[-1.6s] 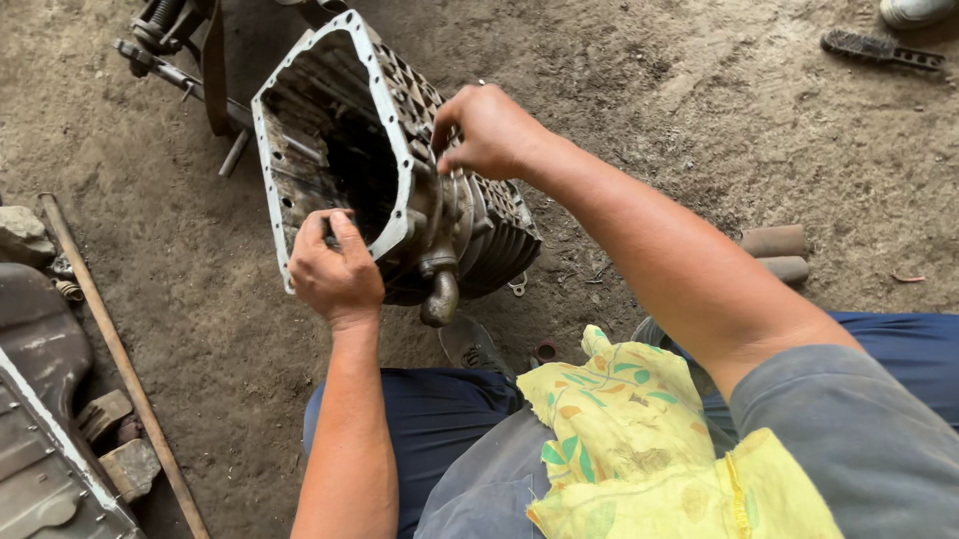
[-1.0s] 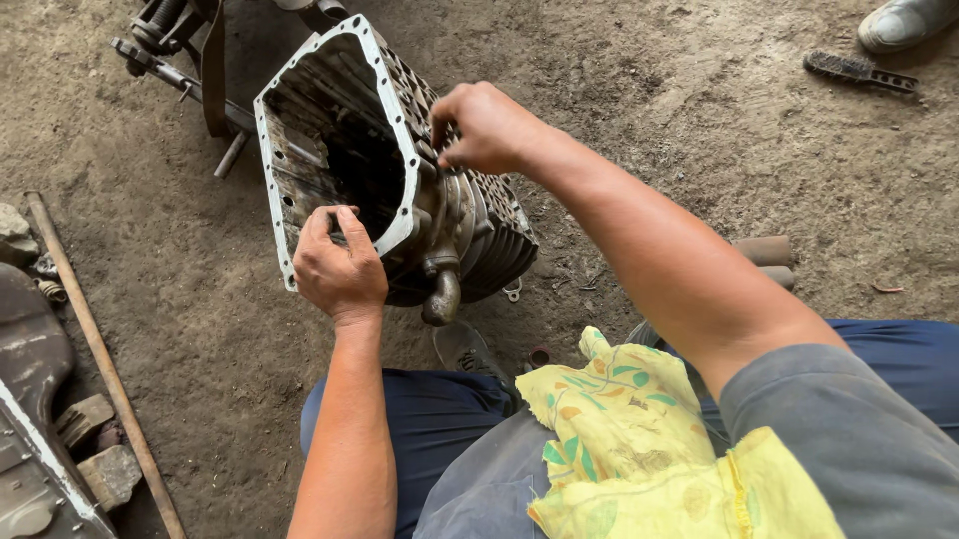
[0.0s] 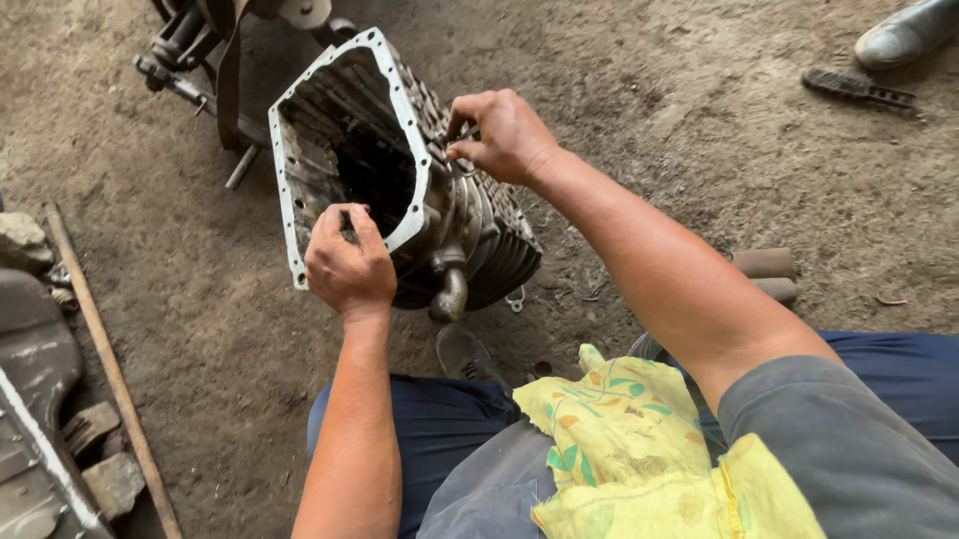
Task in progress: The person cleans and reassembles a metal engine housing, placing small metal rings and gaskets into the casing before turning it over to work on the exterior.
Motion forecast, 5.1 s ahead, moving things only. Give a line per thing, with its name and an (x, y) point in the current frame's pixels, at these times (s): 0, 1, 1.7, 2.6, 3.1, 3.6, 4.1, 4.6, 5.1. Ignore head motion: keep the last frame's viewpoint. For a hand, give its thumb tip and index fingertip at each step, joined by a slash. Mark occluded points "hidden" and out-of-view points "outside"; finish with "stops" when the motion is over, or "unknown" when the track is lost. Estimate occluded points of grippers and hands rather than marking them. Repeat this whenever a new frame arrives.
metal engine housing: (399, 180) (405, 181) (410, 179) (385, 185) (368, 180) (364, 198) (349, 217) (336, 226) (343, 222)
small metal ring gaskets: (460, 153) hidden hidden hidden (453, 176) (461, 191) (463, 187) (451, 190) (455, 185)
left hand: (354, 210)/(360, 213) (353, 217)/(359, 219) (356, 219)/(362, 217) (352, 211)/(358, 216) (353, 207)/(358, 215) (355, 194)/(356, 210) (352, 189)/(352, 211) (344, 182)/(345, 205) (349, 179)/(354, 203)
right hand: (448, 154)/(457, 141) (444, 158)/(452, 151) (447, 170)/(458, 157) (444, 170)/(466, 157) (445, 181)/(456, 172) (450, 181)/(457, 177) (446, 187)/(446, 175) (436, 193)/(436, 187) (438, 184)/(444, 177)

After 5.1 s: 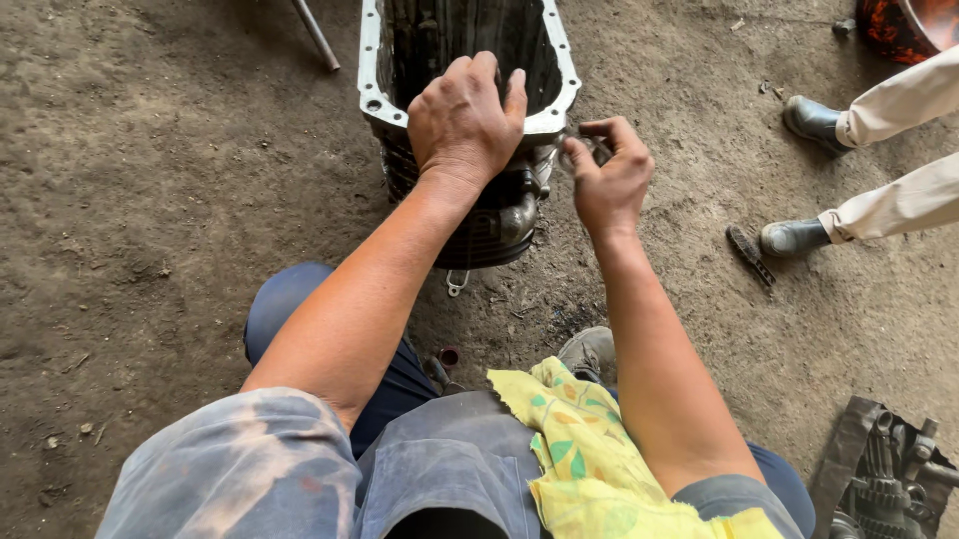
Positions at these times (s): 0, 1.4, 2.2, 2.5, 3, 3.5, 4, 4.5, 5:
metal engine housing: (465, 102) (459, 80) (469, 92) (543, 154) (571, 193) (578, 214) (554, 188) (547, 190) (555, 193)
small metal ring gaskets: (581, 151) (553, 175) (637, 306) (665, 309) (651, 290) (643, 319) (663, 312) (659, 284) (642, 232)
left hand: (514, 70)/(488, 93) (499, 75)/(469, 93) (372, 74)/(375, 65) (487, 176)/(472, 146) (541, 212)/(533, 161) (516, 237)/(514, 178) (484, 218)/(484, 161) (466, 216)/(464, 160) (483, 214)/(479, 161)
right hand: (568, 139)/(577, 137) (546, 163)/(552, 163) (638, 302)/(645, 292) (666, 304)/(673, 297) (657, 289)/(663, 280) (656, 316)/(660, 307) (673, 308)/(674, 299) (641, 288)/(660, 249) (637, 228)/(643, 178)

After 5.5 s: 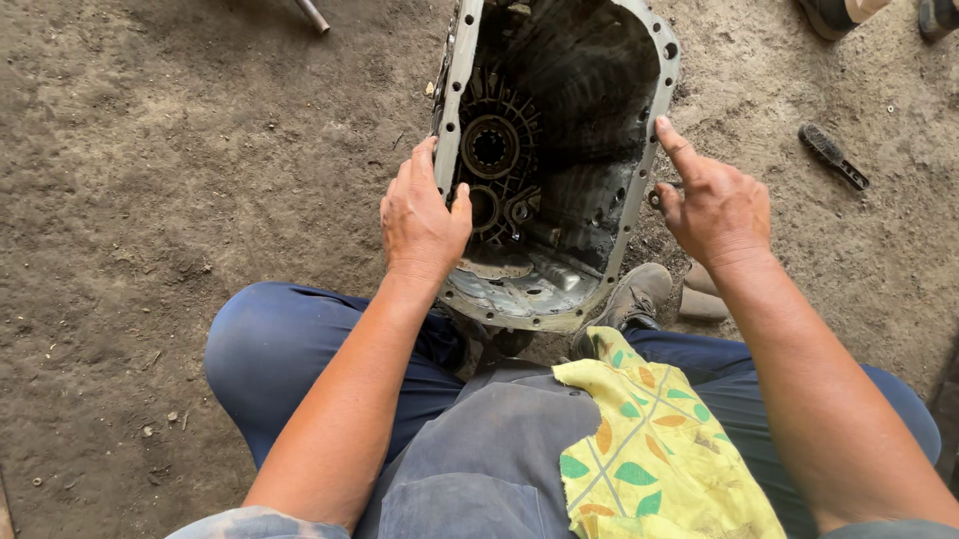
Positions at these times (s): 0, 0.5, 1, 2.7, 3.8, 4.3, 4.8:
metal engine housing: (545, 165) (531, 167) (514, 164) hidden (514, 182) (517, 179) (525, 180)
small metal ring gaskets: (664, 195) (643, 233) (681, 224) (679, 200) (644, 184) (641, 181) (648, 195)
left hand: (463, 188)/(428, 136) (442, 175)/(420, 135) (440, 164)/(397, 123) unknown
right hand: (658, 187)/(661, 120) (632, 211)/(632, 209) (663, 232)/(669, 199) (657, 202)/(678, 162) (633, 200)/(654, 162) (627, 191)/(649, 160) (634, 198)/(657, 170)

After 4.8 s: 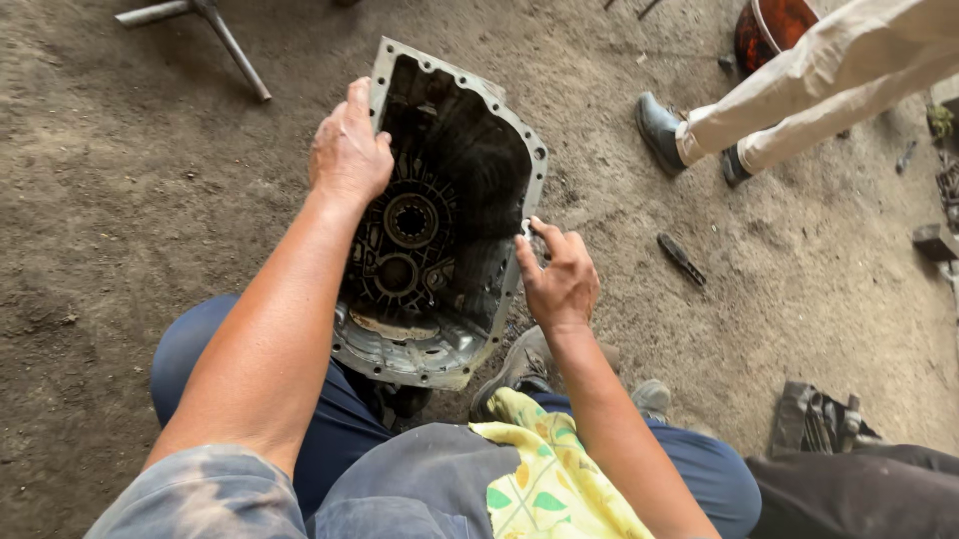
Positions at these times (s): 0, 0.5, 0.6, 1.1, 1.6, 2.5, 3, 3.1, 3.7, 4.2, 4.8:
small metal ring gaskets: (530, 237) (529, 231) (530, 221) (527, 221) (524, 213) (529, 221) (531, 230) (534, 217) (538, 209) (530, 227) (521, 226)

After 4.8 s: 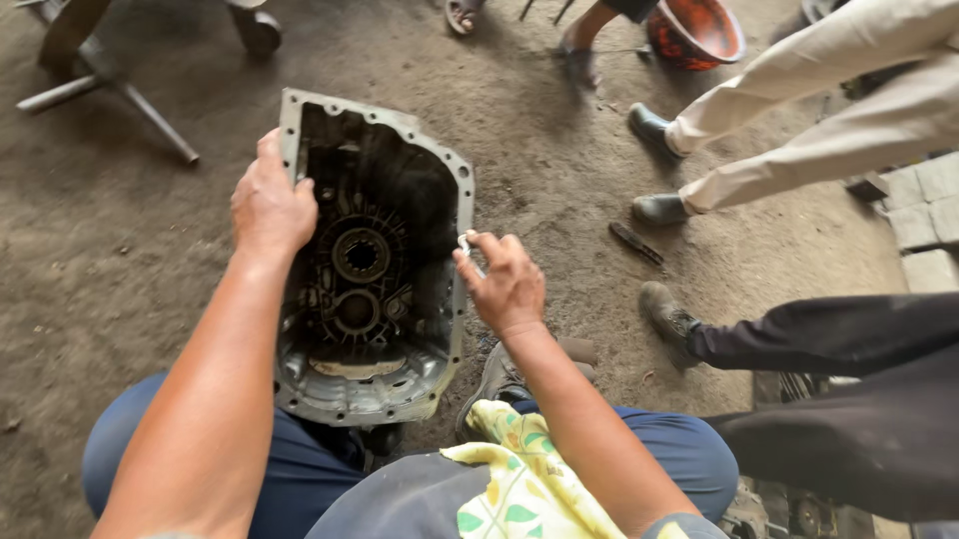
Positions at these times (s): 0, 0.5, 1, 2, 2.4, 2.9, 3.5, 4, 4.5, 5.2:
small metal ring gaskets: (468, 249) (468, 243) (471, 224) (531, 309) (505, 283) (454, 250) (450, 254) (455, 255) (452, 264) (456, 268)
yellow leaf-print cloth: (521, 479) (521, 479) (521, 479) (521, 479) (521, 479) (540, 471) (624, 477) (633, 494) (610, 518) (612, 514)
left hand: (310, 180)/(275, 126) (302, 176)/(264, 119) (305, 182)/(268, 125) (424, 208)/(406, 170) (493, 274)/(492, 265) (454, 249)/(448, 243) (448, 249)/(442, 241) (451, 249)/(448, 242) (452, 265)/(447, 258) (457, 270)/(449, 263)
right hand: (459, 253)/(474, 237) (458, 245)/(472, 228) (463, 231)/(480, 220) (571, 277)/(511, 286) (519, 325)/(496, 321) (526, 486)/(510, 456) (618, 474)/(593, 456) (624, 510)/(635, 498) outside/(597, 533) outside/(613, 509)

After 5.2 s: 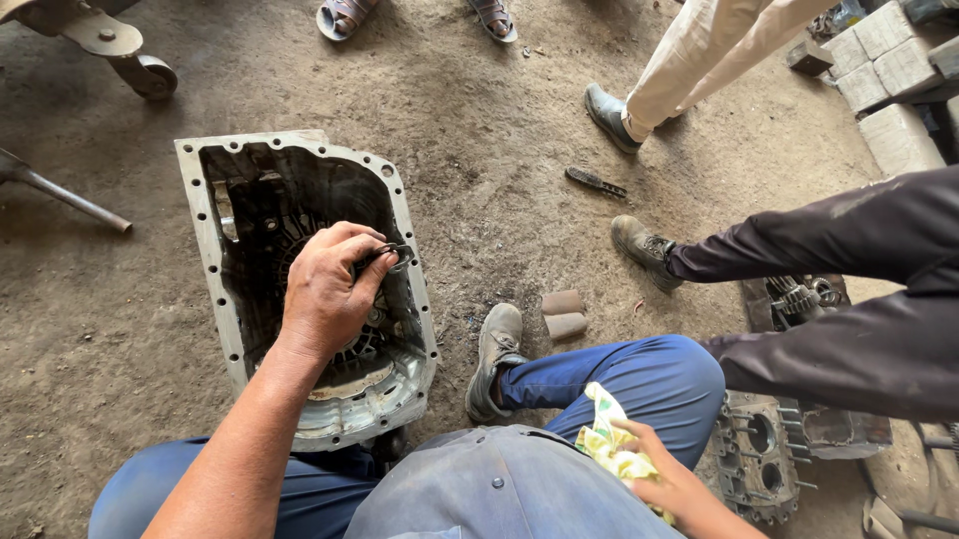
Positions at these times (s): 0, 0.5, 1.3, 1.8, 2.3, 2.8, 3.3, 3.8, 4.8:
small metal ring gaskets: (393, 256) (390, 264) (395, 269) (395, 265) (391, 262) (378, 279) (372, 280) stops
yellow leaf-print cloth: (614, 442) (612, 437) (645, 449) (612, 448) (621, 453) (639, 472) (654, 474) stops
left hand: (393, 258)/(383, 252) (388, 265)/(381, 258) (389, 265)/(384, 257) (389, 262)/(382, 255) (382, 257)/(376, 256) (368, 274)/(360, 272) (361, 276)/(350, 275) stops
right hand: (629, 485)/(618, 432) (628, 482)/(632, 466) (642, 472)/(649, 445) (617, 473)/(622, 452) (644, 455)/(629, 433) (636, 494)/(649, 445) outside (924, 421)/(937, 364) (877, 362)/(887, 357)

